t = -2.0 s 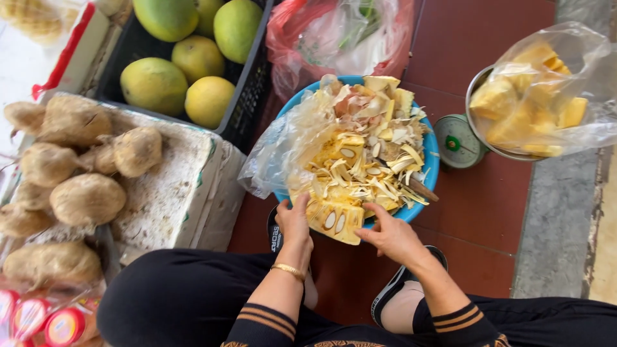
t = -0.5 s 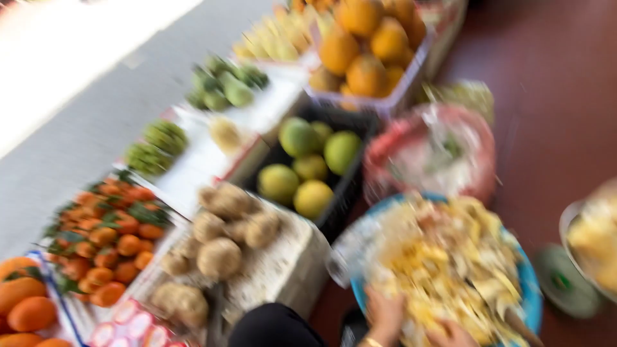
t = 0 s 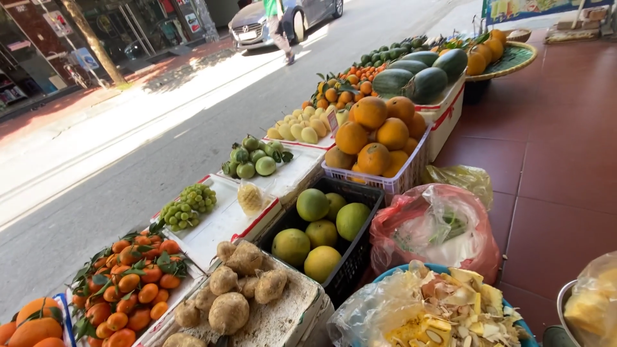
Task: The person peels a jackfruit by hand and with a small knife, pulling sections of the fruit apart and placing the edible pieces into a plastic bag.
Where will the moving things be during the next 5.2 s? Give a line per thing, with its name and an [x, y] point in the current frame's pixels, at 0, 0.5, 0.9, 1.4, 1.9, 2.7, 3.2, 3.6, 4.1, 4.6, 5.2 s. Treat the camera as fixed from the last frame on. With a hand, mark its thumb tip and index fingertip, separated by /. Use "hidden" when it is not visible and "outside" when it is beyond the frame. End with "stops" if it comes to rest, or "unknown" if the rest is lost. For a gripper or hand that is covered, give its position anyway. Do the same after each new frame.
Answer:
yellow jackfruit section: outside outside outside outside outside outside [395, 308] [412, 317] [422, 322] [428, 312] [452, 324]

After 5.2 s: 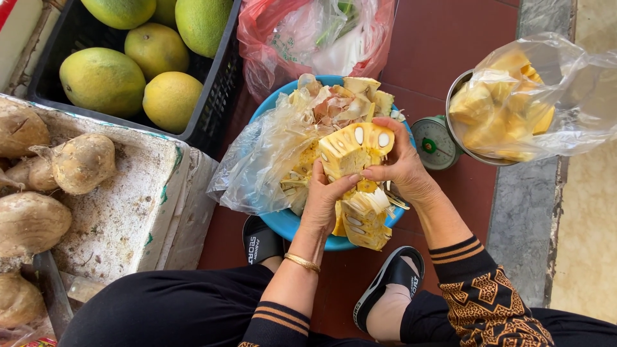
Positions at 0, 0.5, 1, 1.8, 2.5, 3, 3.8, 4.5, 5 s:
yellow jackfruit section: [354, 150] [357, 161] [333, 158] [372, 168] [336, 165] [340, 161] [332, 172] [353, 169] [358, 172]
pale fibrous jackfruit piece: hidden hidden hidden hidden hidden hidden [404, 167] [373, 149] [373, 149]
left hand: [363, 177]/[341, 153] [354, 175]/[343, 157] [324, 164]/[332, 148] [363, 186]/[331, 136] [318, 169]/[307, 141] [344, 173]/[313, 143] [311, 165]/[341, 155] [372, 197]/[329, 135] [374, 192]/[333, 133]
right hand: [358, 179]/[374, 119] [372, 178]/[383, 124] [377, 157]/[390, 126] [377, 190]/[414, 117] [391, 165]/[404, 104] [360, 175]/[373, 120] [426, 163]/[396, 144] [371, 174]/[376, 161] [380, 178]/[378, 170]

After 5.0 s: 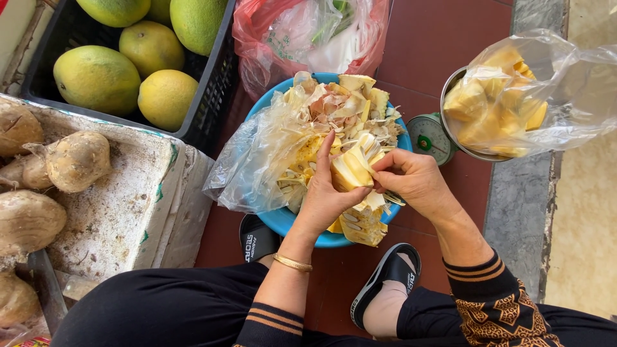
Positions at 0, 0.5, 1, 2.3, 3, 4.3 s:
left hand: [368, 189]/[327, 130] [354, 204]/[324, 133] [369, 189]/[315, 128] [369, 181]/[319, 132] [326, 181]/[340, 148] [321, 174]/[354, 154]
right hand: [374, 175]/[372, 168] [368, 152]/[365, 129] [367, 178]/[365, 175] [377, 165]/[375, 165] [374, 156]/[365, 134] [399, 128]/[398, 125]

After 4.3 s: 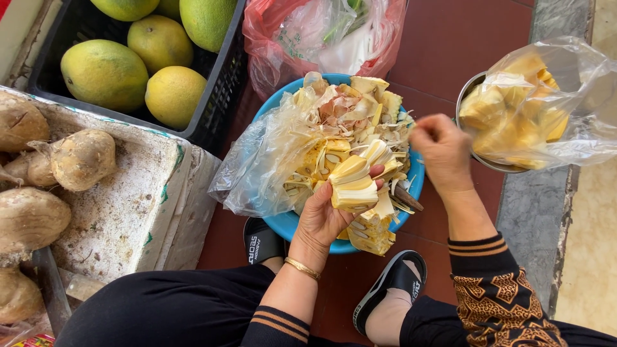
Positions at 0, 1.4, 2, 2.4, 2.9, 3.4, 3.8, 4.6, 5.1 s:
yellow jackfruit section: [353, 185] [362, 174] [367, 178] [364, 187] [370, 200] [367, 195] [363, 191] [349, 170] [358, 173]
left hand: [328, 181]/[363, 161] [370, 188]/[359, 159] [365, 188]/[364, 164] [351, 202]/[358, 163] [358, 224]/[367, 171] [347, 215]/[359, 166] [347, 208]/[356, 161] [336, 180]/[336, 147] [352, 180]/[349, 155]
right hand: [411, 134]/[409, 132] [378, 174]/[378, 182] [383, 180]/[380, 183] [390, 173]/[385, 167] [385, 180]/[382, 177] [390, 183]/[388, 168] [386, 185]/[390, 187] [381, 174]/[378, 161] [371, 187]/[373, 187]

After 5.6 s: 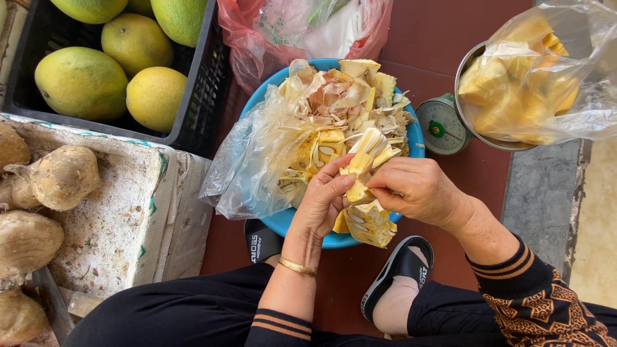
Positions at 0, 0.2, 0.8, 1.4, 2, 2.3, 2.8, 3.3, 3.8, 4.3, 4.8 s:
yellow jackfruit section: [359, 174] [358, 176] [361, 176] [361, 174] [367, 180] [362, 174] [361, 172] [363, 175] [364, 175] [341, 167] [356, 156]
left hand: [352, 178]/[353, 156] [352, 178]/[355, 158] [356, 181]/[356, 158] [362, 184]/[354, 159] [362, 188]/[361, 162] [366, 185]/[357, 159] [368, 182]/[354, 155] [362, 181]/[357, 156] [374, 195]/[361, 157] [328, 182]/[341, 147] [317, 158]/[332, 136]
right hand: [372, 180]/[371, 190] [372, 186]/[370, 191] [375, 182]/[372, 189] [379, 183]/[375, 188] [386, 188]/[382, 191] [379, 188]/[375, 185] [379, 183]/[378, 188] [385, 185]/[383, 182] [379, 190]/[379, 193] [416, 159]/[414, 143] [358, 183]/[363, 145]

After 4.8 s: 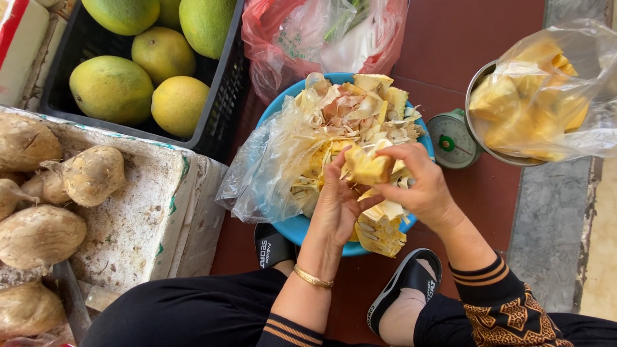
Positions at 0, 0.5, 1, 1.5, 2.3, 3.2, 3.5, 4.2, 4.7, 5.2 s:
yellow jackfruit section: [367, 166] [374, 176] [364, 183] [359, 183] [363, 185] [371, 194] [363, 186] [365, 195] [358, 183] [361, 181]
left hand: [331, 166]/[344, 147] [355, 168]/[361, 164] [357, 170]/[357, 163] [344, 159]/[364, 171] [353, 163]/[361, 174] [369, 174]/[363, 182] [355, 165]/[358, 175] [365, 173]/[362, 181] [349, 163]/[353, 174] [371, 179]/[357, 163]
right hand: [368, 192]/[375, 156] [393, 189]/[386, 145] [379, 194]/[379, 160] [369, 194]/[372, 191] [378, 188]/[378, 193] [399, 177]/[401, 182] [395, 166]/[393, 167] [398, 155]/[399, 158] [375, 187]/[373, 184] [374, 171]/[377, 172]

